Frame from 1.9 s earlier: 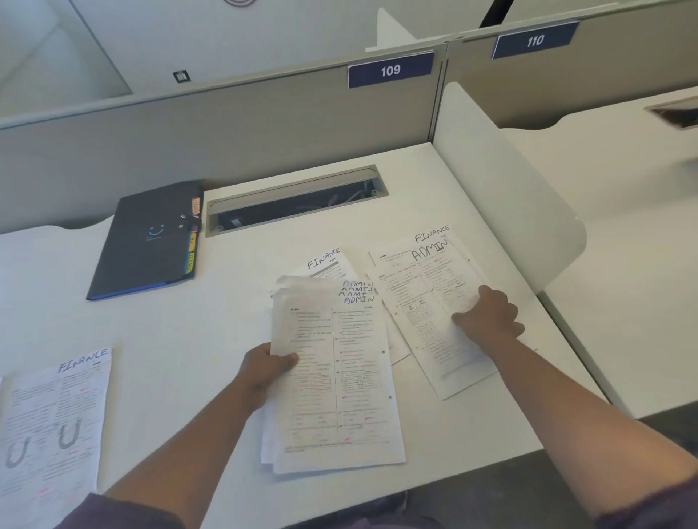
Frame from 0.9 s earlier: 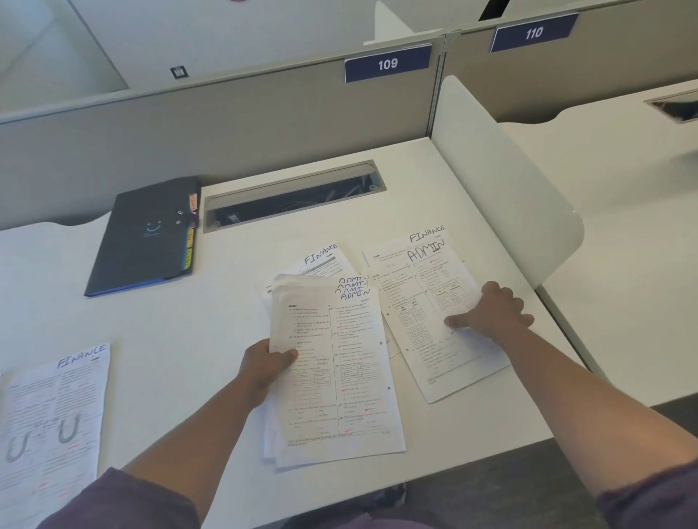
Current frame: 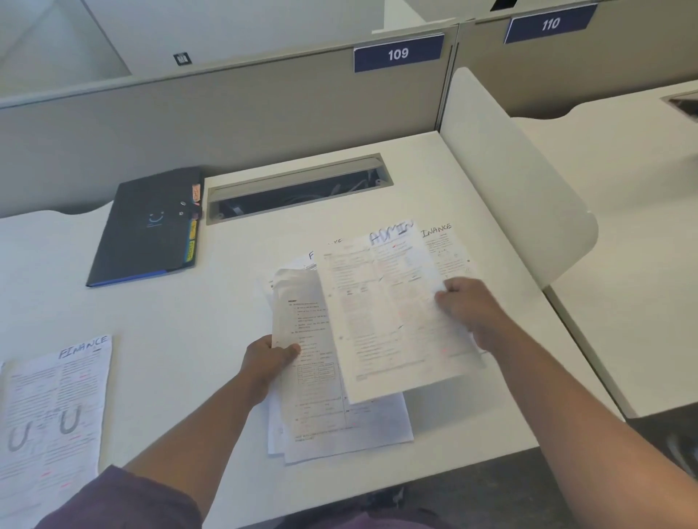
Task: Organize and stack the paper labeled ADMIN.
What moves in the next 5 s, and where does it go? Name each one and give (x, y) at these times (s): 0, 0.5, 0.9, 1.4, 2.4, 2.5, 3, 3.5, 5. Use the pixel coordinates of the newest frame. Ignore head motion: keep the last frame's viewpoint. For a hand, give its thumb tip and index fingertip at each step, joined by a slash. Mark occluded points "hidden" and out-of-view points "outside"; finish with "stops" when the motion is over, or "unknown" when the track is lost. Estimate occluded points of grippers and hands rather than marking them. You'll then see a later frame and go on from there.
stack of ADMIN papers: (318, 384) (336, 369) (324, 348) (231, 289) (169, 322) (174, 327) (135, 300) (167, 309) (176, 341)
single ADMIN sheet: (397, 311) (341, 354) (328, 343) hidden hidden hidden hidden hidden hidden
left hand: (298, 348)/(294, 345) (295, 329)/(294, 340) (285, 336)/(286, 330) (182, 309)/(186, 299) (118, 343)/(117, 323) (134, 348)/(126, 330) (122, 334)/(120, 321) (104, 346)/(94, 334) (113, 368)/(114, 357)
right hand: (440, 298)/(433, 301) (385, 350)/(379, 347) (367, 322)/(388, 296) (278, 303)/(268, 287) (212, 355)/(204, 335) (210, 360)/(203, 340) (206, 355)/(214, 339) (231, 352)/(224, 336) (238, 369)/(245, 342)

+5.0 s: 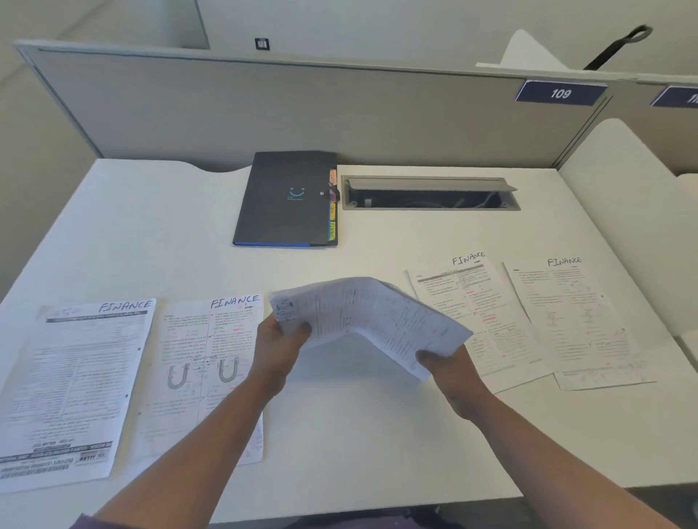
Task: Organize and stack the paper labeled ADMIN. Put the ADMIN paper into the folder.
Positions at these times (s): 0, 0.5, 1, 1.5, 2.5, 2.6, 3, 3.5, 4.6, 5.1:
stack of ADMIN papers: (365, 314) (376, 309) (388, 284) (387, 293) (356, 270) (362, 262) (384, 223) (385, 204) (353, 178) (346, 179)
black folder with colored tabs: (289, 199) (289, 199) (289, 199) (289, 199) (289, 199) (289, 199) (289, 199) (289, 199) (283, 185) (285, 186)
left hand: (307, 328)/(311, 317) (311, 298)/(318, 289) (335, 247)/(350, 243) (312, 252)/(307, 252) (313, 304)/(320, 299) (315, 303)/(319, 303) (303, 262)/(303, 257) (313, 246)/(307, 221) (285, 210)/(287, 231) (297, 209)/(297, 222)
right hand: (419, 354)/(424, 329) (425, 347)/(422, 327) (429, 264)/(425, 243) (425, 272)/(419, 281) (394, 274)/(385, 271) (398, 268)/(389, 265) (412, 236)/(406, 233) (404, 226)/(400, 220) (383, 173)/(379, 174) (369, 172)/(367, 177)

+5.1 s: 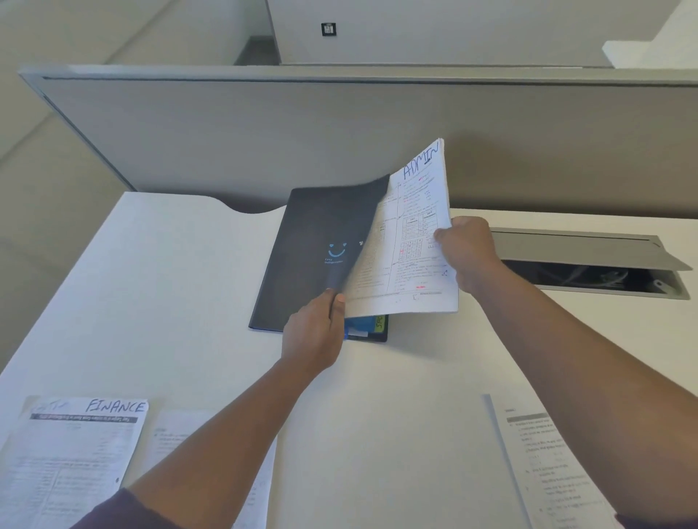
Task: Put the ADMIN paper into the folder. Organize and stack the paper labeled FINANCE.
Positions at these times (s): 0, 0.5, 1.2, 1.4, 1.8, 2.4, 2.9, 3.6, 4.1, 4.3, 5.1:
stack of ADMIN papers: (409, 245) (392, 259) (367, 308) (367, 307) (364, 302) (370, 298) (372, 315) hidden hidden hidden hidden
black folder with colored tabs: (321, 257) (323, 257) (330, 267) (331, 270) (329, 266) (330, 265) (331, 269) stops
FINANCE sheet with U-shaped drawings: (185, 442) (185, 442) (185, 442) (185, 442) (185, 442) (185, 442) (185, 442) (185, 442) (185, 442) (185, 442) (214, 512)
left hand: (335, 293)/(335, 303) (351, 292)/(349, 275) (345, 294)/(350, 282) (348, 296)/(352, 284) (348, 294)/(351, 282) (352, 295)/(353, 279) (365, 308)/(361, 294) (345, 382)/(344, 346) outside/(204, 490) outside/(162, 509) outside/(97, 522)
right hand: (444, 241)/(441, 243) (410, 254)/(404, 254) (363, 265)/(361, 263) (367, 282)/(366, 271) (358, 275)/(359, 271) (370, 287)/(371, 281) (382, 285)/(385, 264) (407, 360)/(403, 352) (323, 495)/(321, 484) outside/(302, 496) (263, 509)/(260, 508)

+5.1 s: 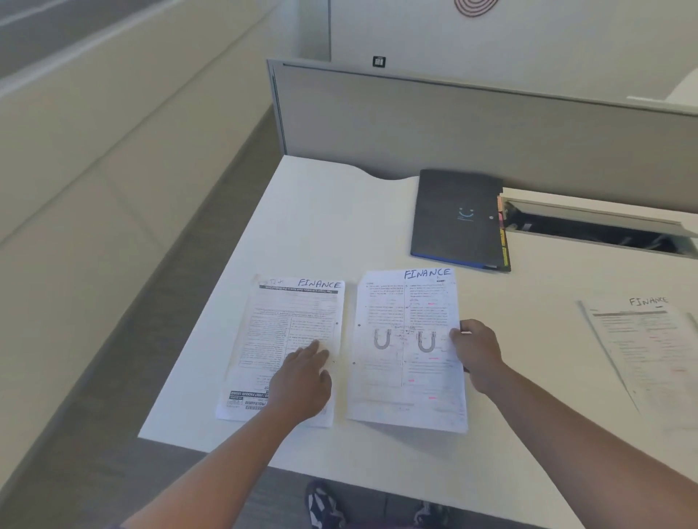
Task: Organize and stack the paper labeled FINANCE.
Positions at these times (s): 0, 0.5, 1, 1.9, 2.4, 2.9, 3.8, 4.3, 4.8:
FINANCE sheet with U-shaped drawings: (407, 349) (366, 343) (289, 358) (387, 363) (544, 373) (604, 380) (594, 386) (583, 382) (578, 379)
FINANCE sheet with dark bands: (284, 347) (284, 347) (263, 290) hidden hidden hidden hidden hidden hidden
FINANCE sheet with gray header and red marks: (646, 354) (646, 354) (646, 354) (646, 354) (646, 354) (646, 354) (617, 376) (607, 385) (661, 343)
left hand: (323, 370)/(326, 350) (313, 330)/(319, 340) (248, 347)/(247, 338) (340, 353)/(343, 351) (485, 351)/(490, 350) (546, 358)/(551, 356) (557, 360)/(559, 362) (555, 360)/(557, 361) (551, 357)/(552, 362)
right hand: (457, 335)/(452, 336) (411, 327)/(407, 330) (335, 347)/(326, 334) (435, 361)/(429, 359) (591, 377)/(585, 377) (660, 375)/(657, 373) outside outside/(693, 373) outside

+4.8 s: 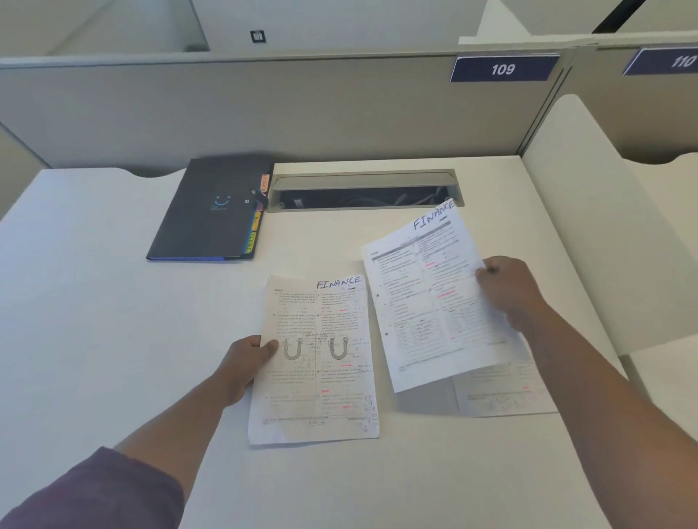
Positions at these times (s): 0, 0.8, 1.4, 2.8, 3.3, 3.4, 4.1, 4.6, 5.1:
FINANCE sheet with U-shaped drawings: (315, 359) (267, 373) hidden hidden hidden hidden hidden hidden hidden
FINANCE sheet with gray header and red marks: (442, 297) (338, 353) (320, 359) (368, 343) (331, 347) hidden hidden hidden hidden
FINANCE sheet with graphs and scribbles: (504, 387) (504, 387) (504, 387) (519, 300) (456, 332) (434, 331) (475, 318) hidden hidden
left hand: (275, 344)/(281, 348) (277, 339)/(282, 344) (285, 346)/(283, 346) (343, 331)/(344, 326) (347, 312)/(347, 320) (351, 319)/(347, 322) (355, 302)/(355, 290) (311, 285)/(333, 271) (320, 310)/(335, 291)
right hand: (480, 273)/(475, 283) (384, 339)/(375, 342) (388, 337)/(384, 330) (531, 300)/(520, 300) (445, 336)/(434, 331) (436, 340)/(434, 341) (423, 311)/(424, 298) (427, 316)/(412, 310) (427, 324)/(420, 324)

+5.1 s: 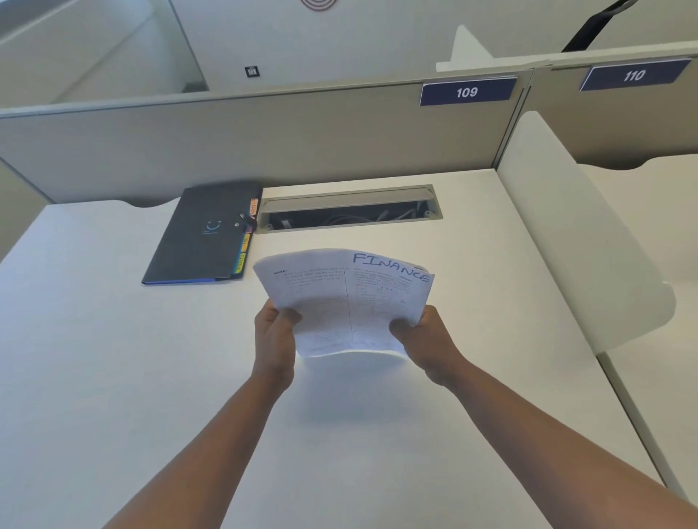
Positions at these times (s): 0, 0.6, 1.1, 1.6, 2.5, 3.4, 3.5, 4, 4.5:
FINANCE sheet with graphs and scribbles: (346, 303) (323, 281) (325, 272) (338, 302) (327, 320) (275, 316) (257, 317) (179, 337) (249, 285)
left hand: (297, 322)/(310, 304) (294, 309)/(293, 293) (302, 308)/(295, 287) (255, 305)/(258, 288) (262, 348)/(268, 339) (205, 300)/(212, 297) (194, 292)/(202, 293) (163, 284)/(171, 288) (181, 282)/(169, 250)
right hand: (400, 330)/(396, 331) (397, 325)/(392, 312) (384, 319)/(377, 305) (412, 300)/(400, 293) (394, 343)/(385, 338) (354, 306)/(369, 273) (338, 302)/(353, 267) (243, 312)/(236, 323) (301, 293)/(290, 289)

